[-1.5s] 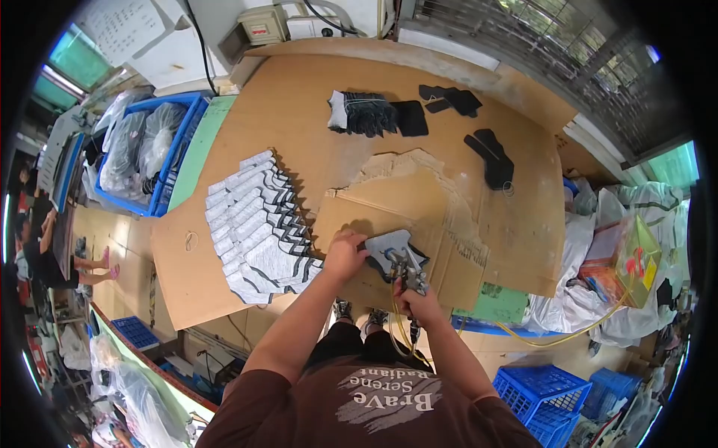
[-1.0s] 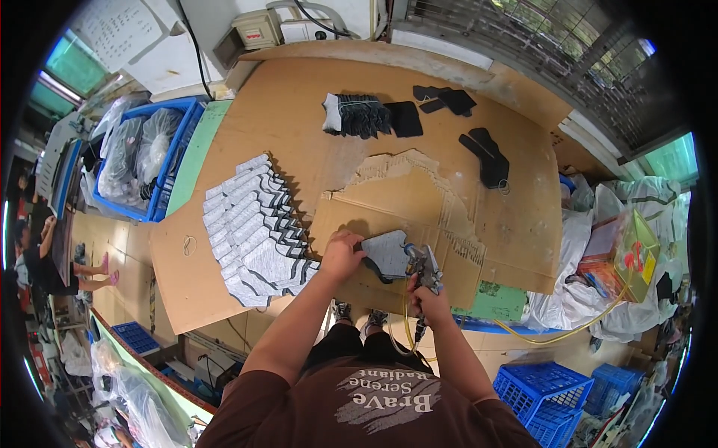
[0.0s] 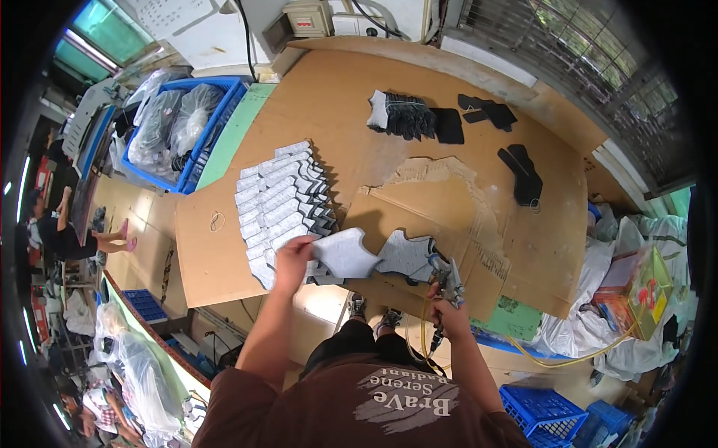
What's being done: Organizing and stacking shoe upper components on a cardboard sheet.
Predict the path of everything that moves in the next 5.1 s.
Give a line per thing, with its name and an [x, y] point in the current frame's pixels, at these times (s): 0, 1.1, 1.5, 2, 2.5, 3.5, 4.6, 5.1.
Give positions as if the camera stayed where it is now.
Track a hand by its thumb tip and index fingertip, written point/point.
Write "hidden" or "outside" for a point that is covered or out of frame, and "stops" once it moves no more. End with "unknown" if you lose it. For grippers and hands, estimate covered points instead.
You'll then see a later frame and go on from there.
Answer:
metal spray gun: [448, 281] [440, 288] [433, 287] [439, 286] [458, 287] [442, 285] [430, 291] [445, 289]
grey shoe upper piece: [344, 254] [301, 264] stops
grey shoe upper piece: [405, 255] [420, 266] [422, 265] [421, 265] [421, 267] [275, 192] stops
left hand: [309, 247]/[313, 242] [394, 261]/[394, 252] [395, 261]/[394, 256] [394, 260]/[394, 254] [393, 259]/[393, 253] [249, 185]/[250, 182] [398, 261]/[399, 256] [398, 260]/[400, 255]
right hand: [436, 304]/[435, 291] [431, 310]/[428, 300] [427, 309]/[423, 301] [432, 309]/[428, 299] [445, 306]/[443, 296] [434, 305]/[430, 293] [423, 312]/[419, 301] [433, 312]/[431, 303]

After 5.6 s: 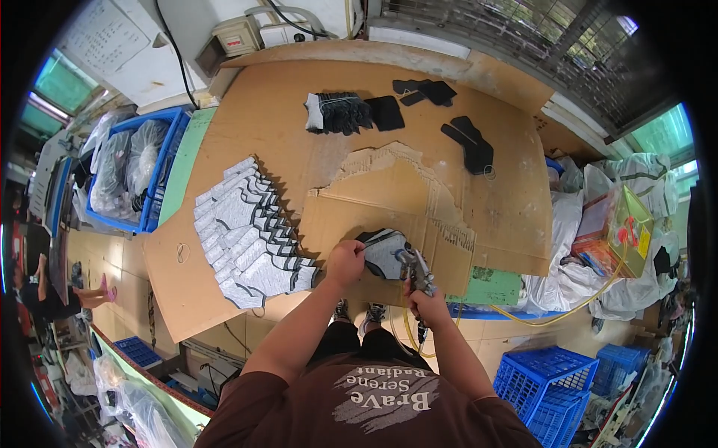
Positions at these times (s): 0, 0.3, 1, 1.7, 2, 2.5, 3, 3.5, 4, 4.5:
metal spray gun: [420, 273] [404, 277] [409, 274] [399, 272] [416, 267] [412, 268] [398, 272] [392, 270] [398, 268] [416, 262]
grey shoe upper piece: [386, 255] [386, 253] [237, 220] [237, 224] [237, 224] [237, 224] hidden hidden hidden hidden
grey shoe upper piece: hidden hidden [380, 251] [382, 250] [380, 253] [364, 244] [249, 235] [243, 235] stops
left hand: [360, 254]/[361, 249] [359, 254]/[359, 247] [214, 224]/[213, 214] [360, 259]/[356, 248] [359, 258]/[356, 248] [330, 246]/[327, 244] [237, 234]/[235, 227] [355, 259]/[350, 244] stops
right hand: [412, 296]/[408, 288] [399, 300]/[395, 290] [403, 297]/[397, 289] [395, 296]/[391, 288] [407, 291]/[403, 282] [405, 295]/[401, 285] [395, 297]/[388, 288] [390, 293]/[384, 287] [393, 290]/[389, 282] [407, 287]/[404, 276]

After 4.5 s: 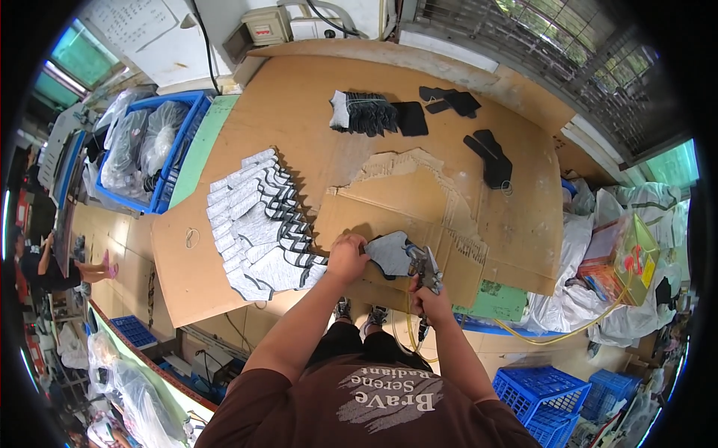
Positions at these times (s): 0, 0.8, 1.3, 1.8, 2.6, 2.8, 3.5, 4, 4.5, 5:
metal spray gun: [427, 270] [422, 274] [440, 284] [458, 288] [411, 278] [410, 278] [417, 275] [433, 271] [468, 228] [468, 218]
grey shoe upper piece: [389, 254] [260, 238] stops
grey shoe upper piece with black back: hidden [390, 253] [397, 256] [396, 263] [395, 254] [395, 253] [394, 254] [393, 255] [397, 255] [370, 254]
left hand: [366, 257]/[363, 246] [241, 238]/[241, 229] [375, 255]/[368, 243] [373, 256]/[371, 259] [382, 298]/[385, 275] [382, 297]/[385, 275] [382, 297]/[384, 275] [381, 295]/[382, 273] [381, 267]/[364, 245] [345, 257]/[338, 247]
right hand: [417, 294]/[414, 283] [413, 301]/[410, 289] [427, 308]/[427, 293] [442, 308]/[441, 294] [403, 297]/[398, 292] [402, 298]/[398, 293] [410, 298]/[406, 290] [424, 288]/[420, 279] [458, 248]/[454, 243] [472, 233]/[485, 227]

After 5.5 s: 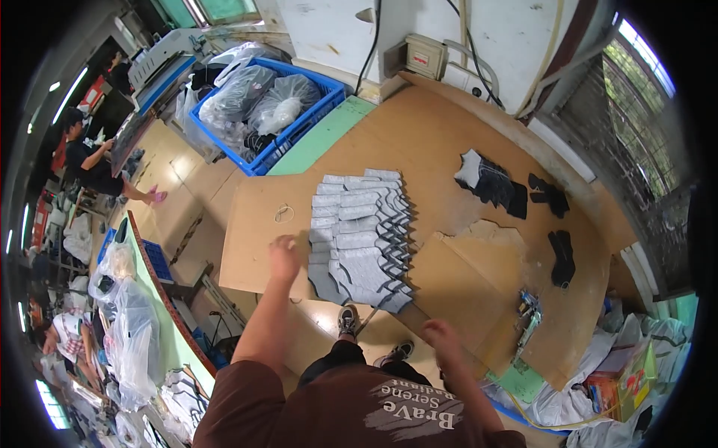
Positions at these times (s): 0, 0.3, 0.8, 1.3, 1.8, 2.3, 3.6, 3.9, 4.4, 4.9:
rectangular cardboard sheet: [320, 241] [320, 241] [304, 268] [341, 281] [358, 273] [354, 275] [358, 241] [359, 240] [359, 240] [362, 258]
bundle of black and grey shoe pieces: [485, 178] [485, 178] [485, 178] [485, 178] [485, 178] [485, 178] [485, 178] [485, 178] [476, 182] [493, 194]
left hand: [292, 248]/[291, 239] [231, 255]/[230, 255] [228, 312]/[232, 316] [328, 356]/[338, 349] [318, 332]/[323, 333] [288, 278]/[289, 279] [312, 301]/[314, 296] [321, 307]/[317, 313] [368, 273]/[366, 274] [270, 304]/[273, 294]
right hand: [425, 334]/[424, 328] [358, 321]/[353, 313] [373, 317]/[367, 311] [423, 226]/[416, 225] [417, 354]/[409, 361] [421, 352]/[421, 347] [410, 318]/[424, 296] [441, 254]/[464, 240] [470, 186]/[497, 173] [481, 205]/[505, 190]

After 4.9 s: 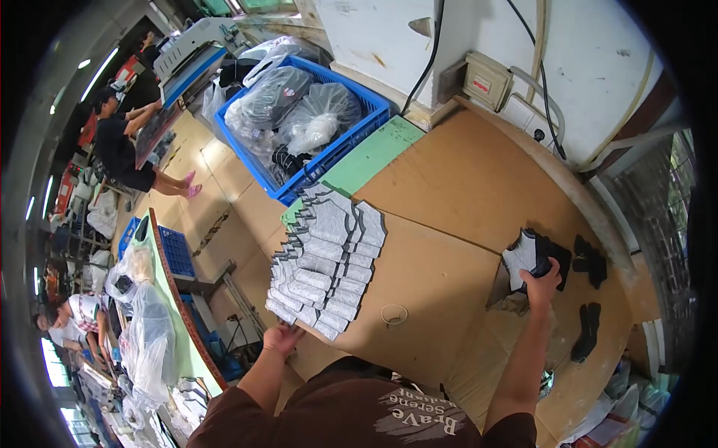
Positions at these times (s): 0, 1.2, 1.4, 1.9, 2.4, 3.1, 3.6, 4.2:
rectangular cardboard sheet: [387, 292] [406, 271] stops
bundle of black and grey shoe pieces: [536, 261] [461, 375] [491, 383] [500, 375] [493, 372] [496, 378] [507, 376] [499, 354]
thin rubber band: hidden [455, 364] [497, 375] [496, 368] [491, 360] [486, 349] hidden hidden
left hand: [286, 332]/[290, 320] [449, 365]/[471, 355] [469, 384]/[484, 359] [485, 368]/[486, 355] [491, 369]/[487, 361] [507, 323]/[503, 330] [446, 365]/[445, 367] [466, 335]/[466, 343]
right hand: [521, 271]/[550, 257] [479, 400]/[499, 363] [482, 402]/[516, 372] [470, 383]/[518, 372] [463, 379]/[507, 363] [467, 392]/[510, 377] [499, 381]/[527, 365] [480, 359]/[517, 359]

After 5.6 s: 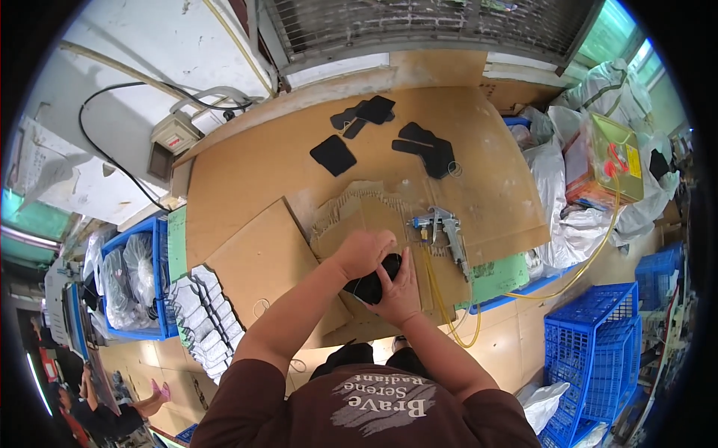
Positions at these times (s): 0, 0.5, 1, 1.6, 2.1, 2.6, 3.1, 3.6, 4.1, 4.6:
bundle of black and grey shoe pieces: [372, 279] [357, 267] [367, 284] [366, 289] [369, 242] [364, 263] [357, 270] [364, 251] [362, 252] [357, 268]
thin rubber band: hidden [335, 259] [322, 234] [287, 276] [263, 305] stops
left hand: [385, 242]/[384, 242] [329, 232]/[332, 236] [314, 234]/[319, 236] [313, 237]/[318, 240] [271, 308]/[269, 306] [348, 282]/[342, 240] [354, 235]/[360, 229] [334, 288]/[328, 283] [377, 282]/[370, 278] [317, 257]/[324, 250]
right hand: [368, 302]/[377, 261] [369, 295]/[374, 254] [383, 302]/[381, 281] [391, 303]/[382, 284] [374, 254]/[387, 218] [377, 289]/[373, 247] [377, 295]/[366, 259] [369, 272]/[376, 226] [373, 274]/[379, 227] [373, 291]/[367, 253]

